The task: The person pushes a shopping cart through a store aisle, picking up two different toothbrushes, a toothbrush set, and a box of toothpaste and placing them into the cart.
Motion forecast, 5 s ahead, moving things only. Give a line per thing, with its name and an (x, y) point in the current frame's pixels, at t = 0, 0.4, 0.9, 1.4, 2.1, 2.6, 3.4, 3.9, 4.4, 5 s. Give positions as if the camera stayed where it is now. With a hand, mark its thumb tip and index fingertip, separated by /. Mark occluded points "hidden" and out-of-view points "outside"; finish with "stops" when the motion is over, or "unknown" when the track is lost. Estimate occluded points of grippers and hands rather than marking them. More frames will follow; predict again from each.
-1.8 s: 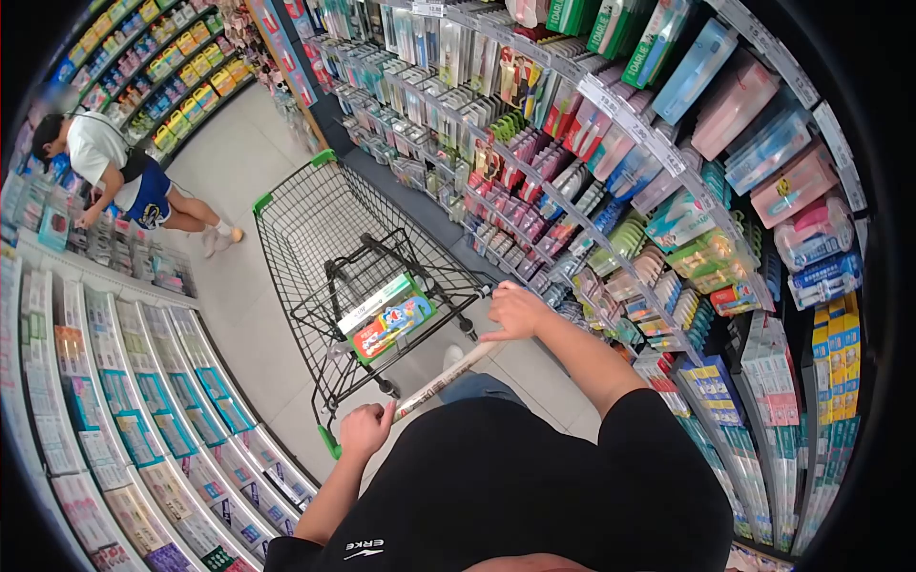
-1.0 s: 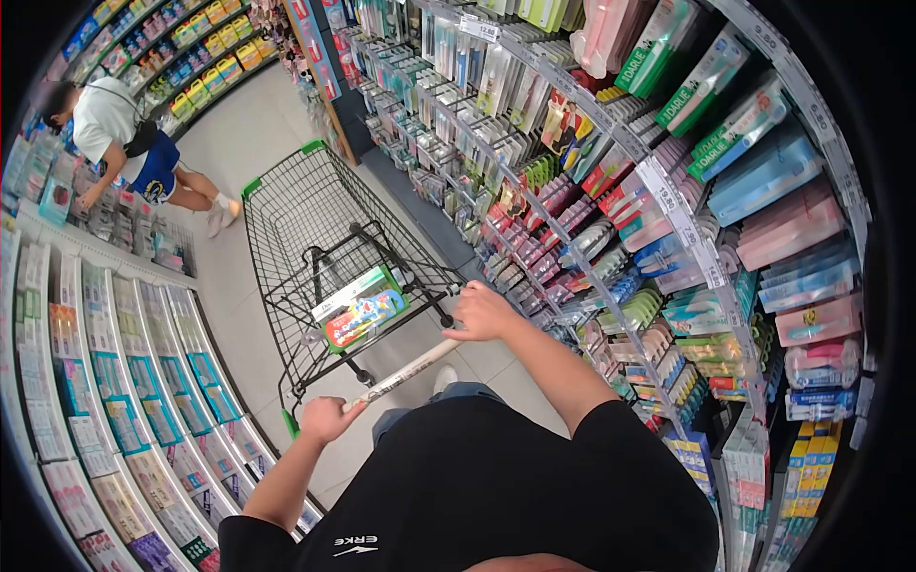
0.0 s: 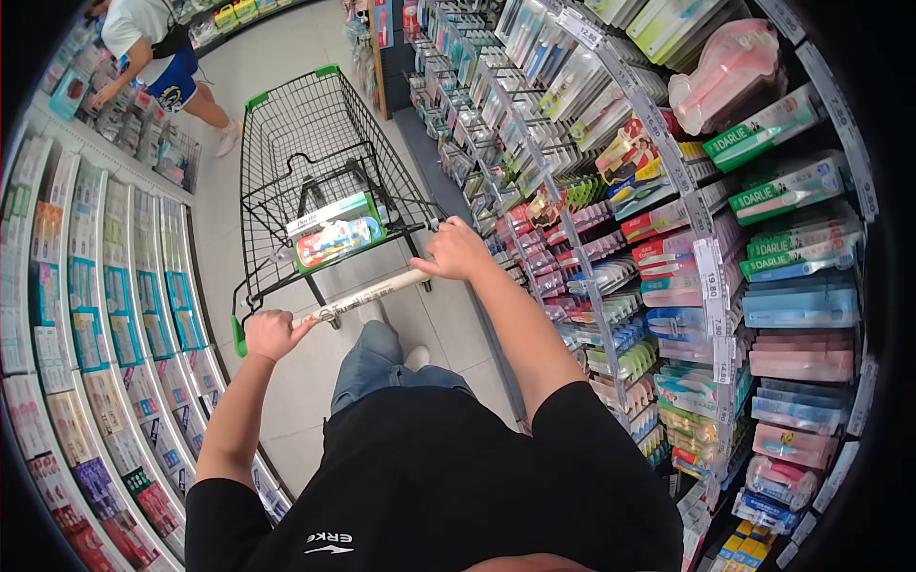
black wire shopping cart with green trim: (322, 200) (313, 172) (307, 129) (308, 118) (309, 112) (306, 109) (294, 116) (299, 111) (298, 100) (300, 89)
Doraemon children's toothbrush pack: (338, 239) (338, 239) (338, 239) (338, 239) (338, 239) (338, 239) (338, 239) (323, 162) (313, 115) (400, 139)
left hand: (311, 322)/(284, 331) (297, 288)/(272, 299) (284, 236)/(260, 246) (276, 206)/(252, 214) (280, 201)/(256, 209) (280, 200)/(256, 210) (285, 165)/(274, 162) (297, 185)/(293, 164) (311, 150)/(293, 142) (321, 172)/(313, 161)
right hand: (415, 264)/(442, 256) (400, 227)/(428, 223) (384, 176)/(410, 178) (409, 100)/(417, 98) (549, 43)/(552, 46) (553, 45)/(563, 47) (379, 151)/(388, 157) (378, 151)/(388, 157) (366, 143)/(372, 147) (407, 154)/(405, 149)

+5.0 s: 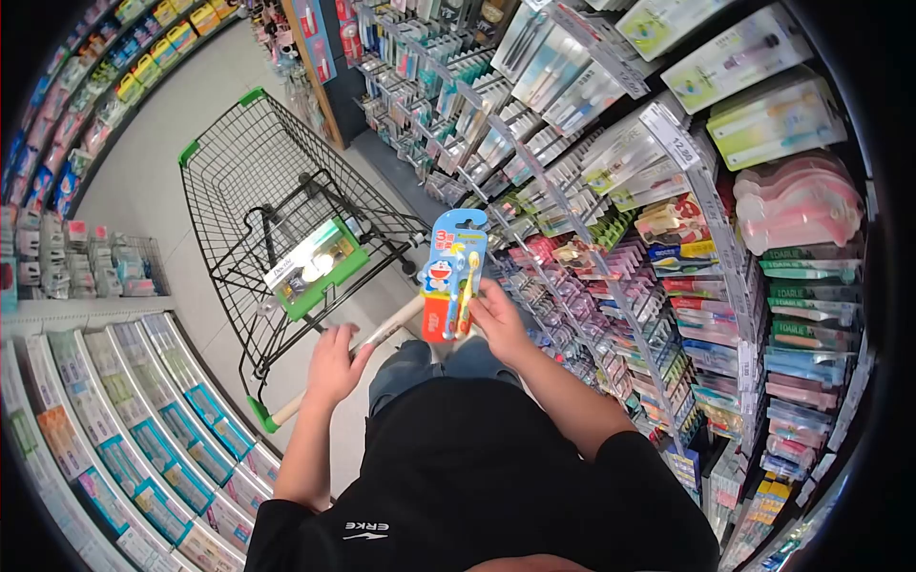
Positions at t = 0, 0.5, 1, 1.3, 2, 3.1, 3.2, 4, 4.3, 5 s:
black wire shopping cart with green trim: (289, 236) (327, 267) (375, 311) (384, 336) (419, 413) (493, 463) (500, 455) (512, 460) stops
Doraemon children's toothbrush pack: (452, 277) (558, 371) (615, 456) (629, 468) (639, 532) (703, 473) (706, 471) (713, 472) (717, 464) (721, 444)
left hand: (373, 341)/(352, 326) (380, 353)/(368, 362) (415, 379)/(397, 377) (424, 397)/(405, 400) (474, 446)/(448, 452) (521, 484)/(498, 495) (522, 485)/(499, 495) (535, 493)/(509, 493) stops
right hand: (471, 300)/(461, 289) (575, 386)/(563, 368) (616, 465)/(613, 450) (627, 479)/(626, 468) (633, 542)/(636, 533) (702, 481)/(699, 477) (704, 479)/(702, 475) (712, 479)/(709, 475) (717, 471)/(713, 467) (718, 454)/(717, 449)

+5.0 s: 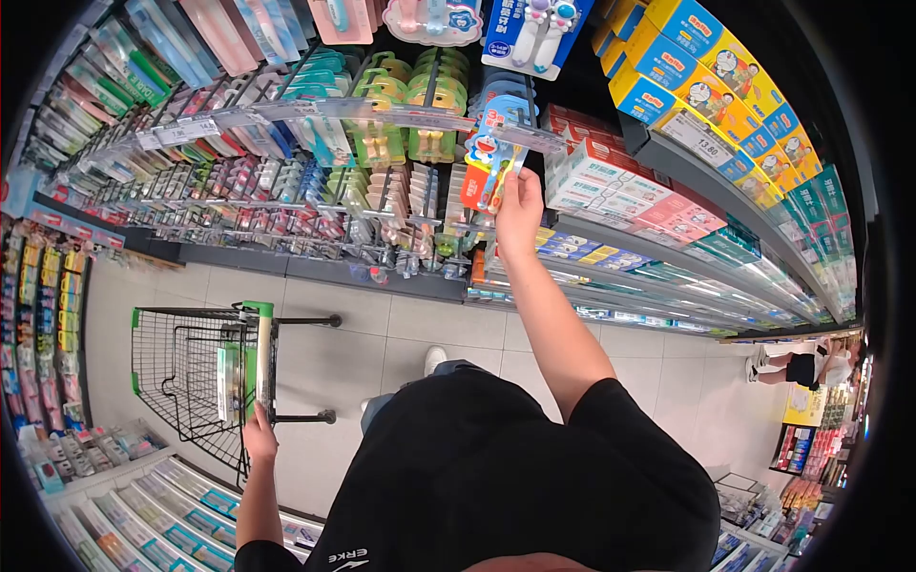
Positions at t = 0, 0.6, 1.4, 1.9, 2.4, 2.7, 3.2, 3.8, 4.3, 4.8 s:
black wire shopping cart with green trim: (208, 376) (211, 379) (215, 400) (217, 412) (215, 416) (216, 418) (216, 418) (208, 421) (205, 411) (193, 403)
gold and black toothbrush pack: hidden hidden (259, 401) (259, 401) (259, 401) (265, 408) (265, 411) (257, 371) (249, 392) (228, 382)
left hand: (256, 402)/(267, 416) (259, 404)/(267, 418) (289, 429)/(295, 442) (293, 440)/(296, 440) (272, 435)/(263, 428) (269, 437)/(263, 429) (273, 440)/(259, 433) (285, 422)/(259, 408) (262, 452)/(260, 463) (242, 437)/(247, 453)
right hand: (510, 174)/(505, 171) (377, 318)/(371, 301) (276, 407)/(294, 381) (297, 410)/(309, 395) (284, 411)/(299, 397) (288, 413)/(304, 402) (288, 413)/(302, 402) (272, 419)/(291, 403) (261, 415)/(273, 397) (236, 403)/(239, 381)

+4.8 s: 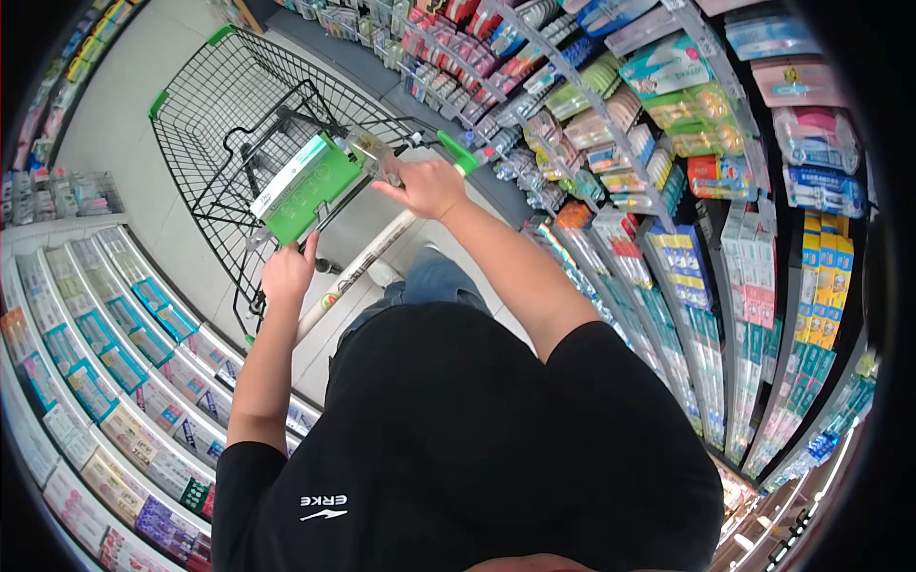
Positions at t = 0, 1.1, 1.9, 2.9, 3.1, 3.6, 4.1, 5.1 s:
black wire shopping cart with green trim: (279, 157) (223, 80) (192, 71) (146, 49) (143, 46) (139, 33) (148, 26) (150, 18)
gold and black toothbrush pack: (375, 157) (300, 67) (266, 30) outside outside outside outside hidden
left hand: (317, 234)/(296, 257) (258, 151)/(243, 175) (224, 107)/(218, 137) (171, 59)/(173, 82) (168, 59)/(168, 90) (158, 54)/(156, 83) (150, 48)/(147, 72) (147, 42)/(143, 64)
right hand: (375, 189)/(386, 165) (303, 90)/(316, 76) (265, 51)/(280, 44) (209, 15)/(224, 11) (203, 11)/(217, 7) (186, 4)/outside outside outside

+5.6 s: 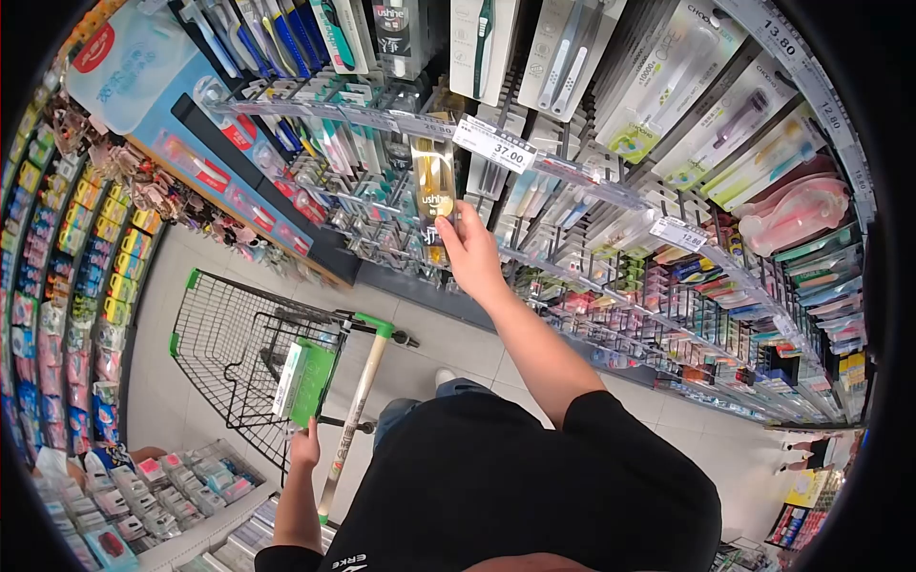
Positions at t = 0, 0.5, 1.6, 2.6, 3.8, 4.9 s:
black wire shopping cart with green trim: (278, 369) (277, 371) (273, 369) (256, 379) (236, 363) (241, 362)
gold and black toothbrush pack: (435, 179) (439, 165) (444, 144) stops
left hand: (311, 417)/(310, 428) (313, 418)/(313, 432) (313, 419)/(313, 435) (311, 420)/(314, 440) (286, 405)/(294, 426) (288, 406)/(292, 425)
right hand: (438, 221)/(449, 207) (440, 192)/(449, 185) (457, 196)/(464, 190) (346, 371)/(354, 363) (321, 360)/(334, 356) (291, 252)/(289, 236)

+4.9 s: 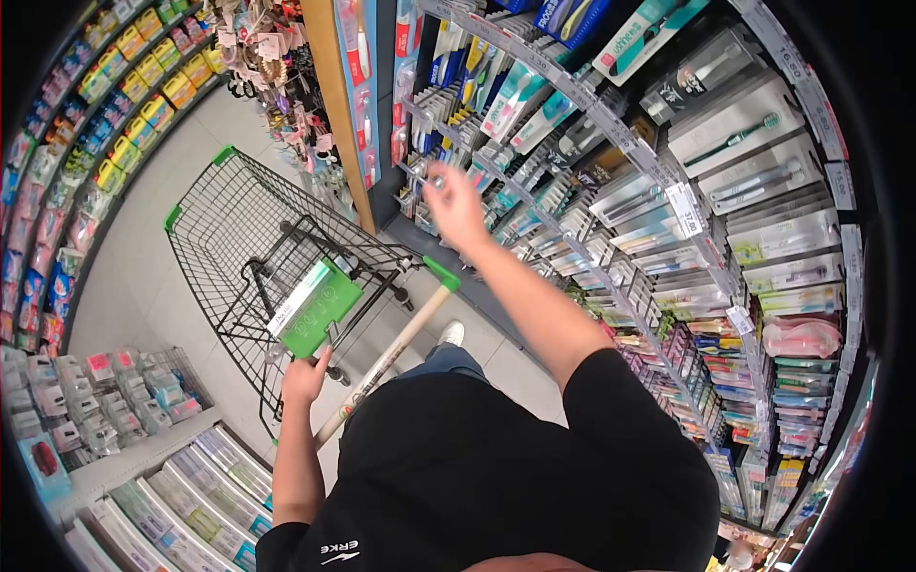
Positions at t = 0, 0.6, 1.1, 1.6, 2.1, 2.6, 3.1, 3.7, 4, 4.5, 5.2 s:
black wire shopping cart with green trim: (283, 283) (281, 279) (282, 281) (283, 286) (272, 304) (272, 305) (279, 301) (285, 297) (289, 295) (295, 296) (298, 306)
blue and yellow twin toothbrush pack: (494, 82) (494, 82) (469, 62) (422, 92) (334, 296) (298, 340) (318, 331) (317, 328) (325, 330) stops
left hand: (330, 350)/(318, 371) (329, 350)/(317, 371) (329, 352)/(318, 375) (330, 353)/(319, 376) (307, 358)/(309, 348) (285, 349)/(293, 347) (304, 341)/(313, 350) (304, 338)/(297, 315) (309, 354)/(318, 335) (344, 351)/(340, 351) (355, 371)/(343, 368)
right hand: (429, 189)/(433, 171) (467, 78)/(501, 65) (490, 55)/(492, 54) (452, 79)/(447, 77) (370, 266)/(364, 265) (372, 332)/(389, 330) (376, 334)/(391, 335) (376, 332)/(391, 333) (377, 332)/(390, 335) (375, 333)/(388, 336) (462, 228)/(453, 233)

